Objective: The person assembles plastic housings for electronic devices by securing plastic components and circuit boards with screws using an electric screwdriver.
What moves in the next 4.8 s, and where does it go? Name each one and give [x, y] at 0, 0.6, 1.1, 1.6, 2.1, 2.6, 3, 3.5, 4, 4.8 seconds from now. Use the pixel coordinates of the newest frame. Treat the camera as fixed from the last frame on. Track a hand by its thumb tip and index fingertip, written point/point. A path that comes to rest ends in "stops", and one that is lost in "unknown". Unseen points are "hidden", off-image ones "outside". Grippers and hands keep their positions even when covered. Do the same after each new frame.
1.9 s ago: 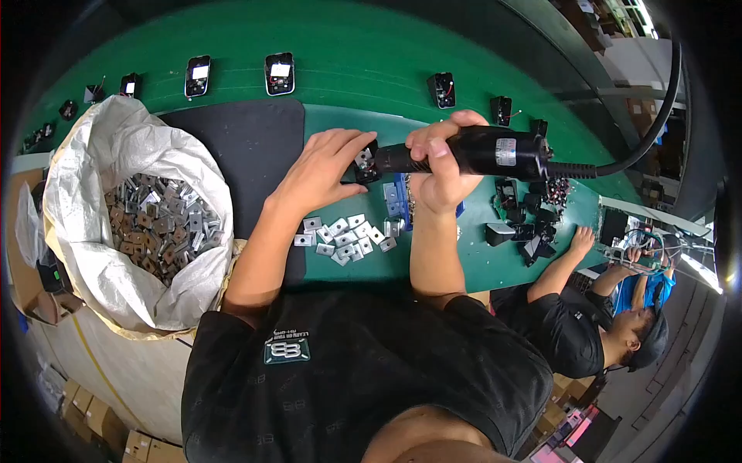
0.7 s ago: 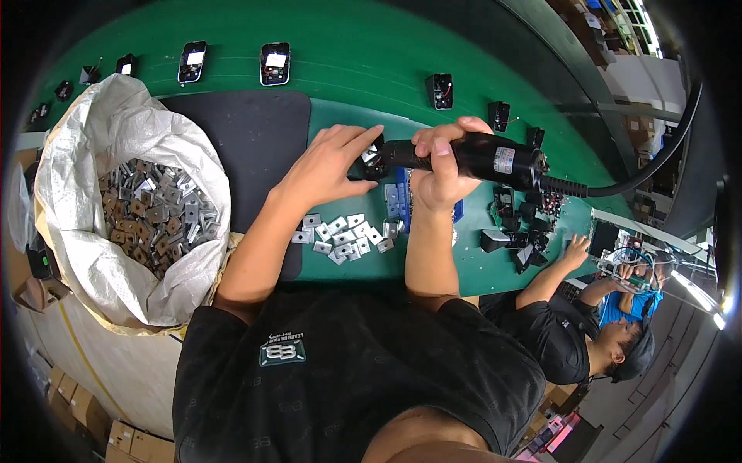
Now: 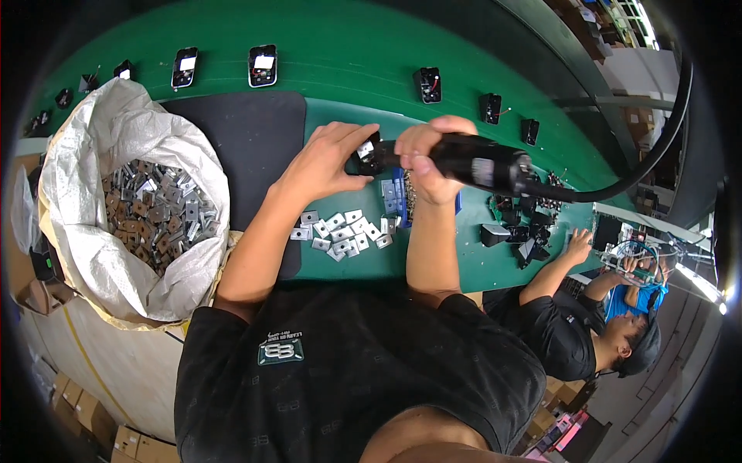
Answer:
black electric screwdriver: [464, 160] [492, 134] [521, 152] [530, 151] [529, 151] [526, 148] [524, 147] [522, 145] [521, 145] [528, 156]
black plastic housing: [366, 155] [375, 78] [403, 81] stops
black plastic housing: [429, 84] [429, 84] [429, 84] [370, 115] [343, 158] stops
small metal plate: hidden hidden hidden [312, 215] [309, 217] [321, 190] [334, 154] [341, 154] stops
left hand: [363, 179]/[374, 128] [341, 94]/[356, 43] [400, 94]/[404, 48] [364, 139]/[361, 83] [295, 232]/[293, 212] [309, 198]/[307, 191] [321, 163]/[313, 156] [331, 157]/[326, 147] [333, 157]/[328, 152] [331, 149]/[337, 131]
right hand: [416, 162]/[444, 121] [453, 127]/[473, 99] [488, 138]/[506, 111] [502, 139]/[513, 112] [505, 139]/[516, 113] [498, 141]/[509, 112] [494, 140]/[507, 111] [489, 138]/[502, 111] [488, 138]/[501, 111] [497, 146]/[510, 116]

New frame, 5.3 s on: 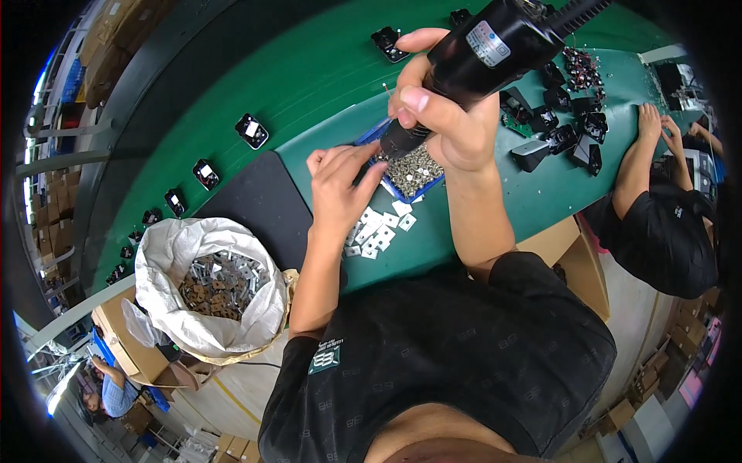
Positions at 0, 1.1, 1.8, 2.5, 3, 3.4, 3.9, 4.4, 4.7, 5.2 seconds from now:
black electric screwdriver: [470, 67] hidden [459, 73] [457, 78] [449, 77] [388, 88] [353, 105] [349, 109] [346, 123] [388, 103]
black plastic housing: hidden [319, 166] [319, 166] [319, 166] [319, 166] [319, 166] [308, 180] [306, 181] [306, 182] [311, 172]
small metal plate: hidden hidden hidden hidden hidden [333, 166] [329, 166] [324, 169] [321, 170] [317, 163]
left hand: [382, 167]/[373, 149] [383, 161]/[376, 158] [378, 161]/[371, 159] [374, 165]/[366, 149] [371, 166]/[356, 145] [356, 192]/[305, 150] [355, 184]/[321, 149] [355, 184]/[322, 149] [355, 184]/[324, 148] [350, 172]/[319, 137]

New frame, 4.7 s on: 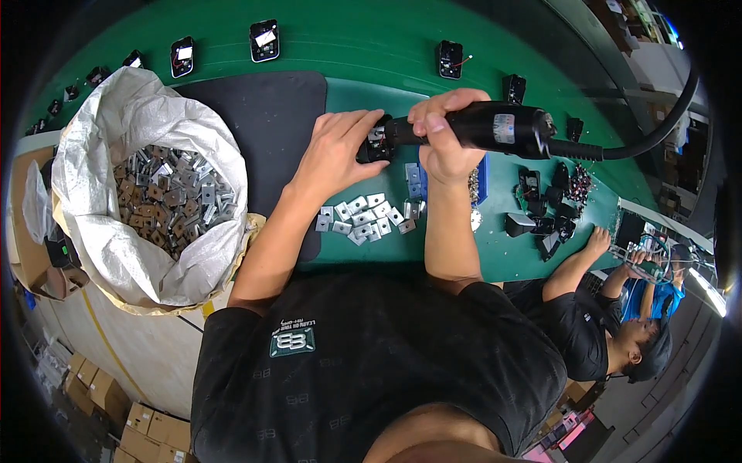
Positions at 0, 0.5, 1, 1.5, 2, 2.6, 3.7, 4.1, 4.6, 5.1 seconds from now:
black electric screwdriver: [473, 126] [525, 148] [534, 153] [566, 156] [566, 152] [574, 160] [576, 169] [581, 179] [584, 189] [578, 187]
black plastic housing: [376, 139] [388, 135] [368, 49] [388, 47] stops
black plastic housing: [449, 59] [449, 59] [449, 59] [449, 59] [449, 59] [449, 59] [386, 109] [399, 122] stops
small metal plate: [376, 133] [383, 126] [368, 45] [388, 44] stops
small metal plate: hidden [413, 172] [413, 172] [413, 170] [394, 139] [410, 54] [386, 93] [395, 118] stops
left hand: [379, 163]/[381, 112] [379, 148]/[382, 99] [360, 68]/[356, 21] [409, 179]/[406, 160] [391, 150]/[390, 139] [400, 59]/[393, 51] [385, 96]/[385, 81] [385, 120]/[391, 94] [432, 170]/[435, 159] [432, 168]/[427, 159]
right hand: [429, 117]/[455, 98] [496, 136]/[520, 91] [511, 131]/[534, 107] [546, 141]/[566, 105] [534, 136]/[550, 106] [542, 147]/[559, 117] [543, 155]/[558, 119] [549, 167]/[572, 129] [556, 180]/[577, 136] [549, 178]/[571, 132]

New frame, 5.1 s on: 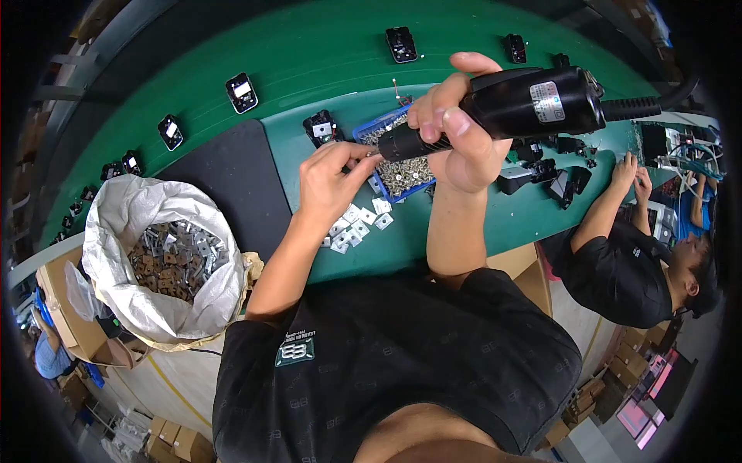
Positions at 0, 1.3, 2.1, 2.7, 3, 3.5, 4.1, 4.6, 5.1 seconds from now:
black electric screwdriver: [496, 108] [405, 103] [401, 100] [404, 101] [399, 102] [376, 110] [400, 99] [402, 99] [393, 105]
left hand: [377, 159]/[367, 153] [343, 156]/[322, 104] unknown
right hand: [446, 117]/[456, 52] [361, 96]/[392, 60] [360, 90]/[393, 54] [363, 91]/[396, 57] [354, 96]/[384, 70] [323, 127]/[342, 80] [356, 93]/[381, 60] [357, 97]/[385, 61] [343, 107]/[368, 77]

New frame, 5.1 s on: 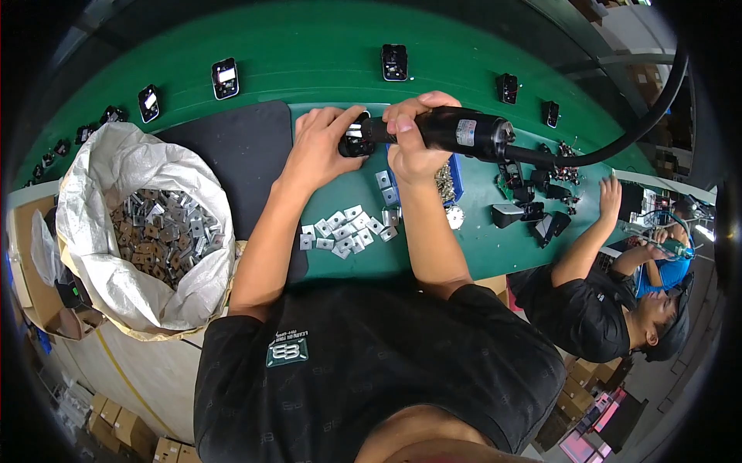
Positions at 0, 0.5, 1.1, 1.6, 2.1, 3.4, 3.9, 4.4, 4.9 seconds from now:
black electric screwdriver: [443, 130] [453, 115] [493, 109] [526, 133] [526, 132] [515, 129] [530, 141] [552, 162] [555, 167]
black plastic housing: [356, 135] [357, 136] [361, 66] stops
black plastic housing: [394, 63] [394, 63] [394, 63] [394, 63] [394, 63] [367, 105] [376, 150] [383, 138] [383, 138]
small metal plate: [354, 131] [354, 132] [363, 66] stops
small metal plate: [383, 179] [383, 179] [383, 179] [373, 185] hidden [355, 93] [369, 142] hidden hidden
left hand: [357, 156]/[362, 109] [357, 150]/[358, 103] [342, 117]/[334, 84] [369, 192]/[369, 175] [356, 164]/[355, 157] [343, 95]/[337, 79] [362, 147]/[358, 123] [406, 184]/[403, 171] [402, 179]/[397, 173]
right hand: [396, 117]/[426, 97] [409, 105]/[444, 65] [448, 112]/[464, 78] [490, 128]/[502, 91] [492, 132]/[504, 96] [476, 134]/[489, 96] [487, 141]/[499, 97] [513, 164]/[522, 109] [514, 170]/[526, 111]

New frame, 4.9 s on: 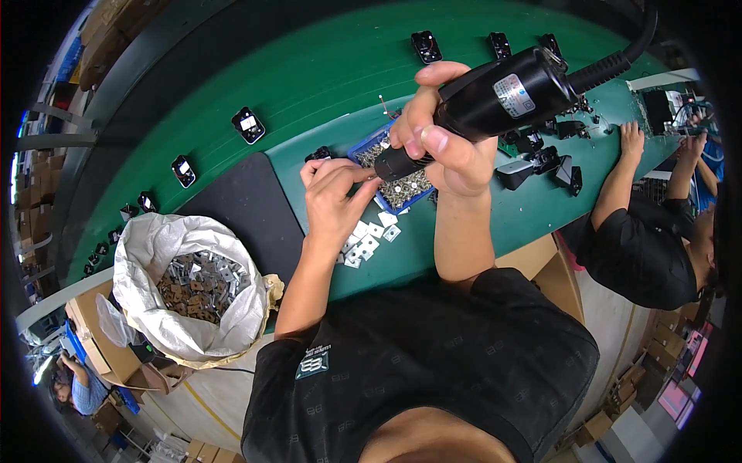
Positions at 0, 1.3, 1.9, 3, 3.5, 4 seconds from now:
black electric screwdriver: [481, 105] [378, 109] [359, 120] [425, 82] [456, 84] [358, 109]
black plastic housing: [319, 157] [312, 176] [309, 176] [276, 117] [276, 117] hidden
small metal plate: hidden [307, 172] [304, 171] [275, 114] [275, 114] hidden
left hand: [376, 181]/[368, 177] [347, 188]/[330, 143] [347, 186]/[329, 143] [342, 201]/[337, 188] [355, 232]/[348, 223] [331, 115]/[327, 113]
right hand: [424, 134]/[416, 66] [341, 119]/[353, 82] [321, 135]/[333, 108] [384, 99]/[390, 59] [404, 96]/[415, 54] [353, 150]/[359, 91]

